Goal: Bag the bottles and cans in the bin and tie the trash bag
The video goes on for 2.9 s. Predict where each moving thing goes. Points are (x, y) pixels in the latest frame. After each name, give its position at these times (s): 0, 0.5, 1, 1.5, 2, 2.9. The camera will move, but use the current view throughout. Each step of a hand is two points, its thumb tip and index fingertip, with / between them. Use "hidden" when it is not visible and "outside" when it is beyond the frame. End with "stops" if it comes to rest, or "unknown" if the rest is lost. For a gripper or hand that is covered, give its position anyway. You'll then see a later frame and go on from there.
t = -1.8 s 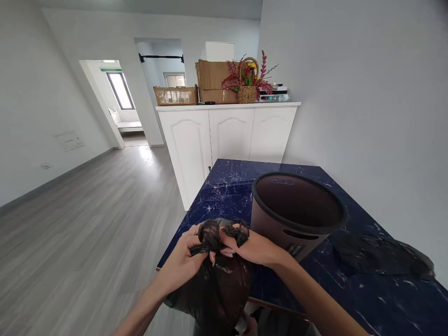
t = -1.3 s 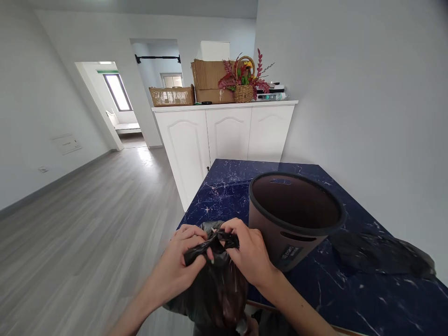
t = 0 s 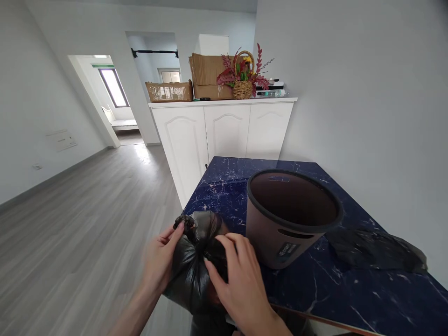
filled black trash bag: (196, 261) (216, 290) (294, 226) (337, 191) (336, 197) (336, 197)
left hand: (186, 224)/(192, 222) (159, 227)/(173, 224) (219, 226)/(217, 233) (225, 231)/(222, 236) stops
right hand: (212, 259)/(215, 242) (231, 319)/(233, 326) unknown

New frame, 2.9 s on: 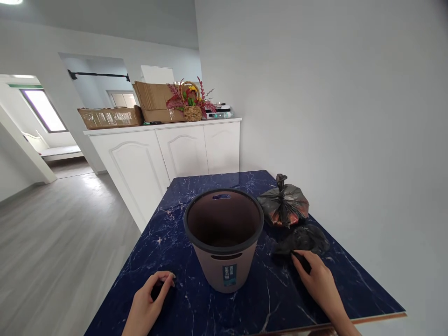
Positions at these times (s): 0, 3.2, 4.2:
empty black trash bag: (302, 241) outside outside
left hand: (174, 276)/(173, 279) outside outside
right hand: (293, 257)/(292, 253) outside/(314, 305) outside

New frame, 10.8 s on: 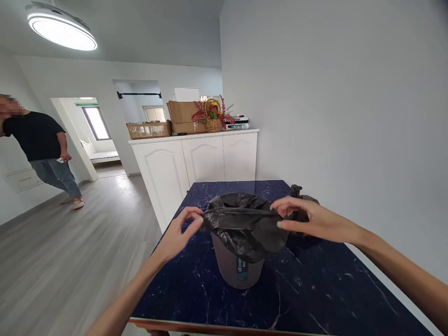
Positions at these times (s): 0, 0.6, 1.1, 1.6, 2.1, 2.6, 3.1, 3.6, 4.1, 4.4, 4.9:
empty black trash bag: (244, 222) (243, 229) (240, 232) (310, 248) (378, 253) (394, 249) stops
mauve plastic waste bin: (239, 254) (239, 254) (235, 254) (297, 277) (354, 272) (359, 269) stops
left hand: (201, 216)/(202, 214) (213, 283)/(215, 267) (190, 266)/(189, 258) (191, 268)/(191, 258) stops
right hand: (280, 222)/(273, 210) (286, 278)/(273, 264) (253, 249)/(253, 242) (327, 282)/(315, 264) (388, 268)/(375, 245) (298, 294)/(290, 283) (263, 277)/(261, 278) (265, 276)/(263, 278) stops

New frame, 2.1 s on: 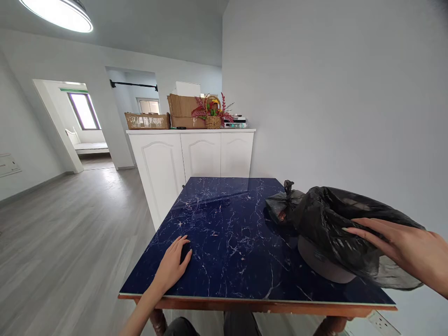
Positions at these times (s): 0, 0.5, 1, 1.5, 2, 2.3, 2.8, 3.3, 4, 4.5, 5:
filled black trash bag: (283, 207) (283, 207) (283, 207) (283, 207) (283, 207) (283, 207) (283, 207) (283, 207) (286, 208) (286, 205) (258, 218)
empty black trash bag: (354, 231) (366, 230) stops
right hand: (360, 237)/(351, 223) (290, 263)/(283, 256) (258, 255)/(256, 258) (260, 254)/(258, 258) (261, 254)/(259, 257) (261, 255)/(260, 258) (262, 255)/(261, 258) (264, 255)/(260, 256) (273, 221)/(277, 216) (275, 214)/(279, 210) (245, 234)/(242, 222)

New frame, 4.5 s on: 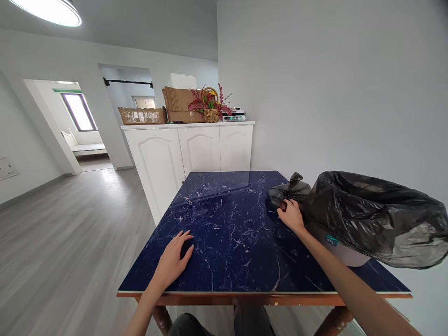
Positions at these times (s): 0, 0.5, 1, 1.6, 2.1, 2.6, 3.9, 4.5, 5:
filled black trash bag: (288, 195) (260, 208) (226, 235) (226, 237) (226, 238) (227, 243) (228, 245) (227, 247) (233, 251)
left hand: (193, 247)/(194, 238) (193, 247)/(194, 239) (203, 232)/(209, 227) (207, 222)/(206, 225) (202, 225)/(202, 211) (196, 209)/(198, 209) (238, 275)/(240, 273) (208, 265)/(199, 269) (213, 268)/(206, 223)
right hand: (277, 205)/(282, 200) (247, 225)/(244, 214) (236, 229)/(231, 227) (243, 239)/(247, 243) (249, 252)/(242, 234) (257, 282)/(252, 287) (260, 249)/(258, 247) (246, 252)/(234, 227) (282, 283)/(249, 235)

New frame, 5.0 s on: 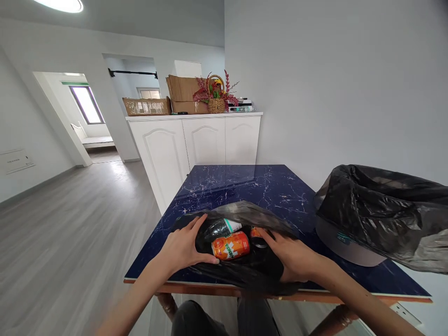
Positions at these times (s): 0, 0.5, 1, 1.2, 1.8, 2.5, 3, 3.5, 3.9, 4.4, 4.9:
filled black trash bag: (237, 245) (235, 240) (230, 244) (230, 239) (235, 238) (225, 237) (225, 237) (225, 237) (228, 236) (230, 227) (229, 228)
clear water bottle with teal cap: (224, 211) (224, 211) (224, 211) (219, 216) (218, 209) (179, 183) (182, 188) stops
left hand: (217, 261)/(210, 216) (209, 236)/(218, 234) (206, 242)/(202, 230) (208, 235)/(207, 222) (210, 213)/(207, 205) (171, 164)/(168, 164) (183, 169)/(177, 170) (175, 168)/(170, 167) (208, 240)/(216, 245) (207, 217)/(207, 209) (210, 214)/(201, 217)
right hand: (287, 278)/(253, 229) (261, 248)/(253, 234) (257, 235)/(251, 215) (260, 230)/(257, 210) (263, 233)/(262, 215) (263, 234)/(263, 218) (261, 233)/(260, 219) (261, 235)/(260, 220) (261, 235)/(260, 221) (261, 233)/(259, 217) (261, 232)/(260, 216)

